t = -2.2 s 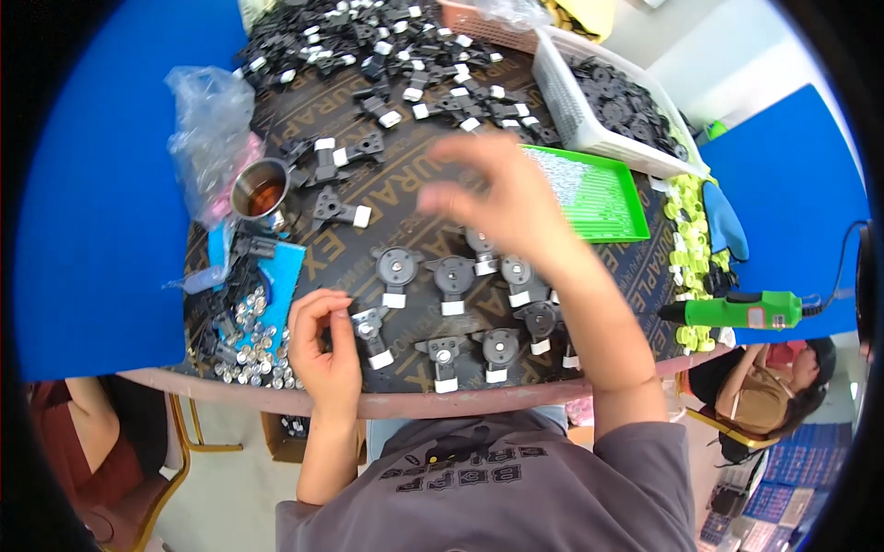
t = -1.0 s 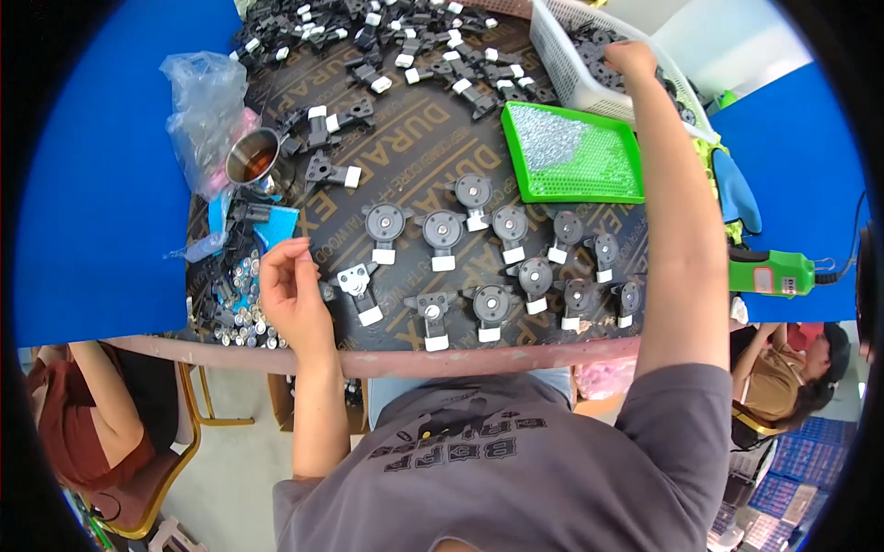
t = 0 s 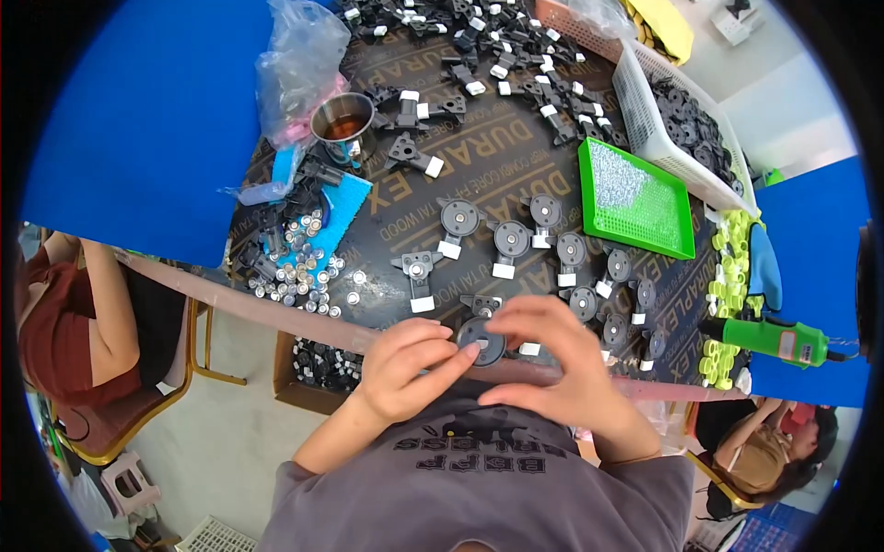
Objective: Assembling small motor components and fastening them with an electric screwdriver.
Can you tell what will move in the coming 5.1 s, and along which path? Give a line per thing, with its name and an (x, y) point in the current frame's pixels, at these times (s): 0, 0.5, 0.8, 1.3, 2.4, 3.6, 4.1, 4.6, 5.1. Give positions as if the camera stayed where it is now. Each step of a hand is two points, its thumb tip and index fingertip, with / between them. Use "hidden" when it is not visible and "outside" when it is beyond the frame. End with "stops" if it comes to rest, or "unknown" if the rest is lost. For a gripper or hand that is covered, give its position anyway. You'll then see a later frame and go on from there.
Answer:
black round plastic disc: (481, 341) (490, 320) (486, 314) stops
black round plastic disc: hidden hidden hidden hidden hidden (438, 326) (418, 272) (457, 245) (416, 272)
left hand: (459, 360)/(468, 350) (484, 359)/(473, 293) (479, 354)/(463, 273) (479, 351)/(466, 269) (452, 331)/(456, 316) (416, 336)/(424, 320) (428, 311)/(377, 246) (427, 313)/(411, 273) (427, 311)/(382, 251)
right hand: (492, 380)/(496, 322) (496, 347)/(496, 295) (492, 343)/(490, 294) (488, 339)/(493, 281) (667, 117)/(677, 118) (447, 358)/(449, 324) (430, 297)/(408, 252) (461, 273)/(454, 225) (428, 296)/(404, 255)

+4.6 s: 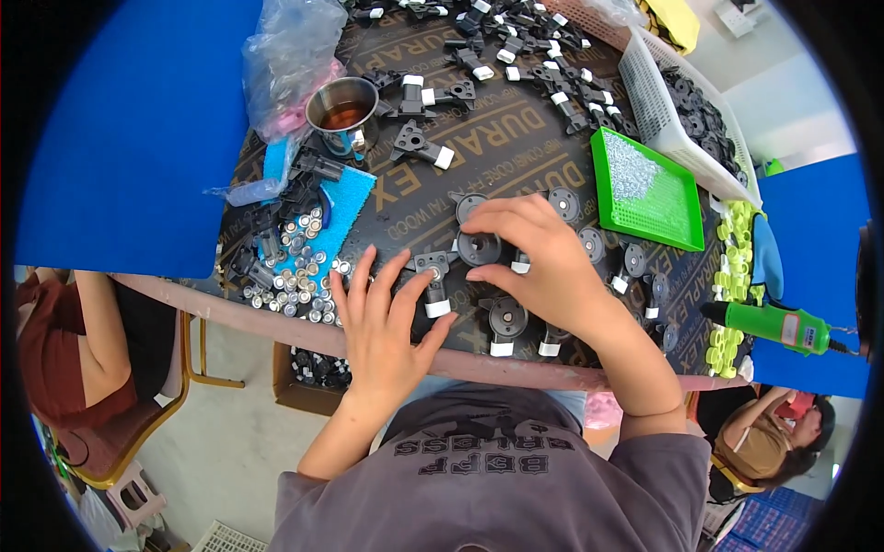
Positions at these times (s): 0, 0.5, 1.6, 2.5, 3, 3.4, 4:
black round plastic disc: (478, 246) (432, 274) (426, 271) hidden hidden hidden hidden
green electric screwdriver: (773, 324) (773, 324) (772, 303) (792, 288) (787, 290) (787, 288) (786, 282)
left hand: (442, 316)/(425, 275) (442, 314)/(395, 254) (406, 317)/(381, 274) (603, 202)/(629, 176) (582, 184)/(598, 162) (610, 213)/(618, 201) (601, 216)/(604, 219)
right hand: (481, 274)/(474, 225) (444, 299)/(419, 257) (793, 312)/(812, 308) (782, 253)/(782, 253) (771, 254)/(776, 257) (769, 254)/(774, 255) (765, 248)/(769, 249)

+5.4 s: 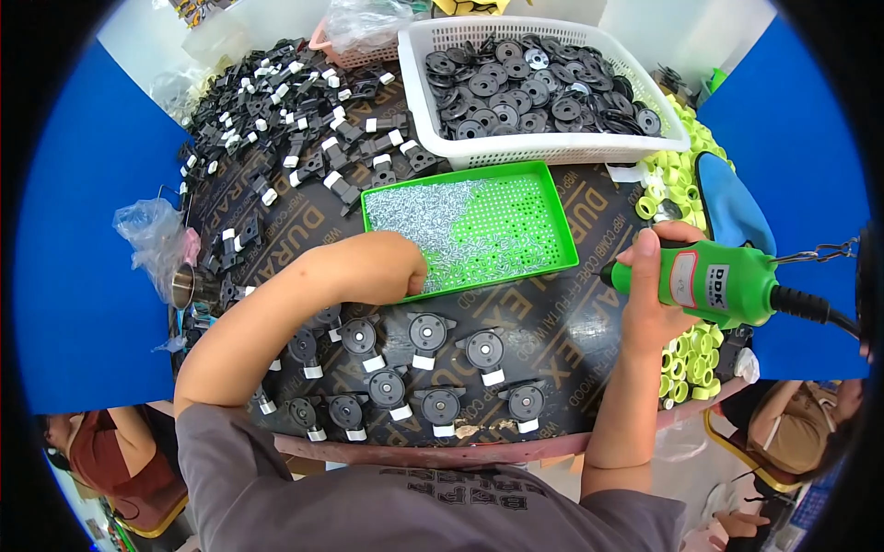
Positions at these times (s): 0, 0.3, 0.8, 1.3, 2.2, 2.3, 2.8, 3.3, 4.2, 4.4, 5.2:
green electric screwdriver: (696, 279) (698, 280) (700, 285) (693, 281) (689, 284) (687, 282) (688, 283) (690, 289) (705, 296) (700, 301) (627, 248)
left hand: (390, 284)/(409, 292) (490, 256)/(516, 249) (471, 242)/(482, 247) (509, 217)/(516, 226) (521, 182)/(519, 219) (510, 148)/(520, 177) (539, 165)/(545, 195) (510, 159)/(525, 201) (502, 290)/(518, 268) (503, 271)/(525, 241) (444, 259)/(436, 213)
right hand: (641, 229)/(660, 224) (644, 229)/(665, 226) (638, 232)/(660, 230) (634, 233)/(659, 227) (626, 234)/(649, 228) (624, 232)/(647, 225) (622, 234)/(648, 226) (623, 237)/(648, 233) (641, 244)/(668, 234) (634, 248)/(660, 240) (549, 217)/(579, 194)

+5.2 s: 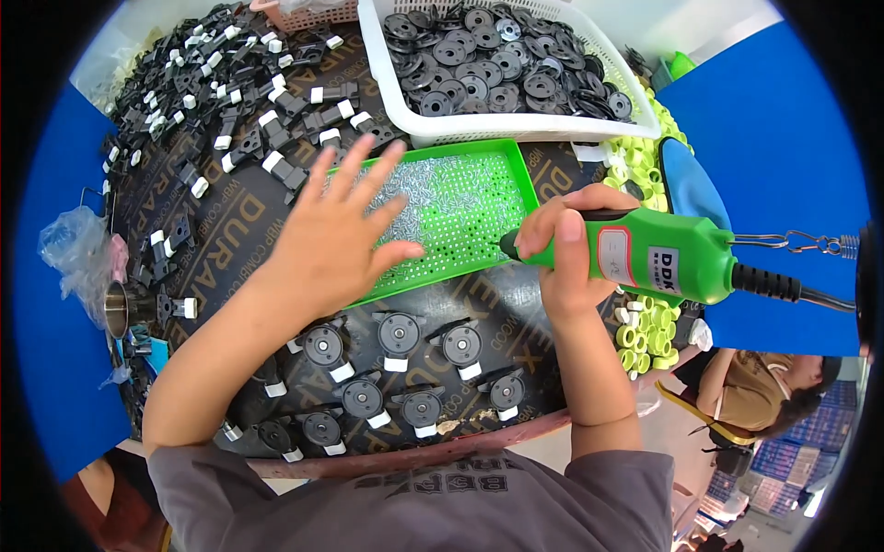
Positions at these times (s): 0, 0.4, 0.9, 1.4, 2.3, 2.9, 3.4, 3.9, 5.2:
green electric screwdriver: (630, 251) (628, 254) (623, 245) (630, 267) (616, 424) (607, 397) (622, 312) (620, 329) (581, 412)
left hand: (414, 251)/(399, 196) (406, 444)/(400, 390) (469, 355)/(442, 287) (477, 360)/(454, 289) (466, 365)/(458, 320) (462, 358)/(454, 318) (466, 363)/(454, 314) (463, 360)/(449, 319) (461, 355)/(452, 314)
right hand: (549, 213)/(579, 189) (553, 216)/(569, 195) (556, 208)/(566, 193) (559, 224)/(576, 212) (532, 433)/(563, 381) (524, 400)/(547, 340) (560, 279)/(568, 251) (570, 299)/(576, 263) (487, 423)/(510, 380)

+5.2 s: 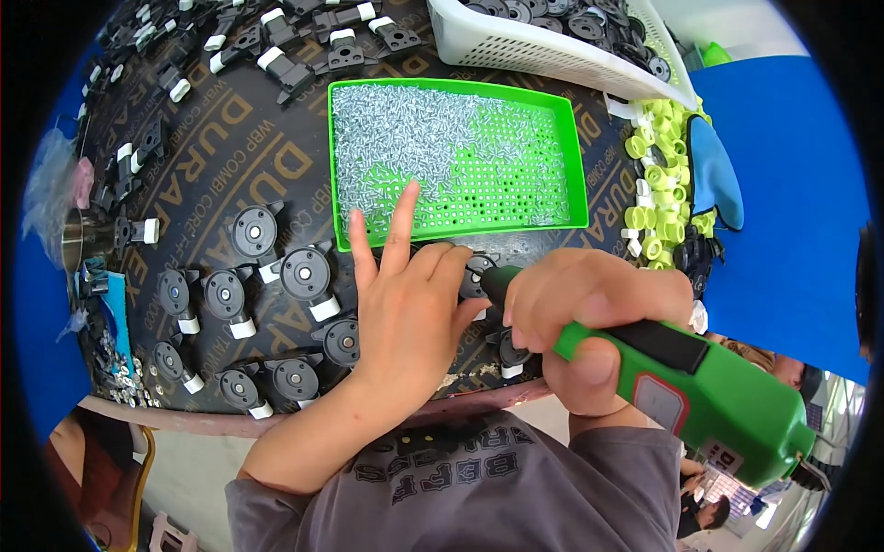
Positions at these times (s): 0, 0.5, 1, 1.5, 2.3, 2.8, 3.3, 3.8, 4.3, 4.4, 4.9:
green electric screwdriver: (666, 377) (691, 260) (695, 270) (689, 420) (730, 337) (698, 271) (696, 278) (678, 459) (673, 466) (676, 467) (680, 476)
left hand: (466, 299)/(462, 249) (468, 303)/(461, 251) (469, 301)/(465, 245) (471, 298)/(468, 245) (482, 303)/(473, 246) (506, 349)/(505, 319) (501, 355)/(504, 322) (510, 360)/(507, 316) (514, 360)/(510, 321) (512, 361)/(511, 321) (508, 358)/(511, 349)
right hand: (547, 387)/(568, 331) (629, 214)/(635, 177) (631, 220)/(638, 188) (646, 447)/(666, 366) (702, 336)/(698, 261) (641, 217)/(644, 188) (647, 222)/(661, 203) (604, 445)/(654, 407) (617, 466)/(656, 418) (629, 478)/(663, 426) (667, 521)/(683, 463)

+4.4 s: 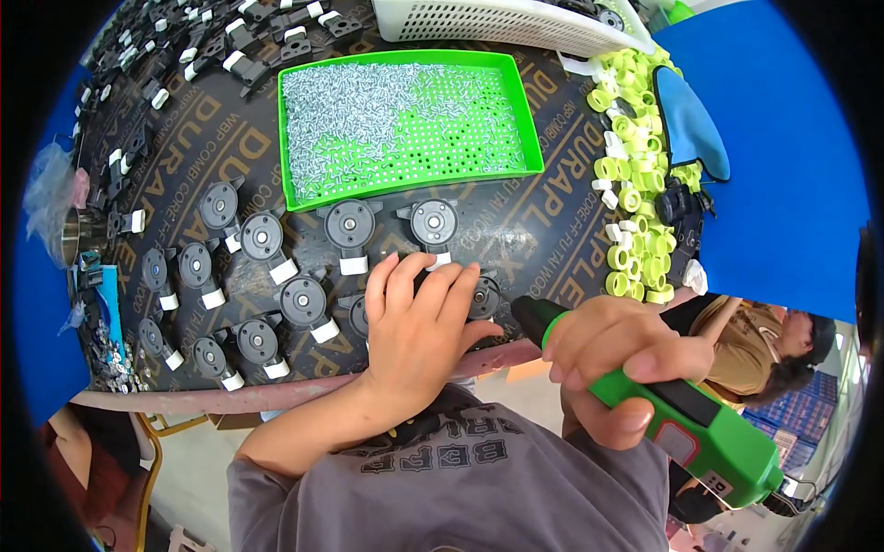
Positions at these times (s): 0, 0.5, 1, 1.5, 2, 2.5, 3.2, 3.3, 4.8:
green electric screwdriver: (668, 415) (675, 428) (673, 434) (654, 404) (666, 381) (670, 393) (683, 414) (683, 414) (660, 360)
left hand: (483, 321)/(474, 276) (476, 315)/(475, 304) (487, 319)/(480, 290) (485, 319)/(475, 277) (485, 321)/(478, 275) (481, 322)/(478, 277) (470, 311)/(477, 303) (470, 311)/(477, 302) (480, 319)/(469, 273)
right hand: (606, 433)/(643, 362) (664, 491)/(678, 410) (621, 459)/(663, 391) (564, 382)/(610, 333) (575, 386)/(612, 324) (624, 430)/(644, 357) (667, 467)/(683, 391) (669, 463)/(682, 390) (526, 352)/(584, 284)

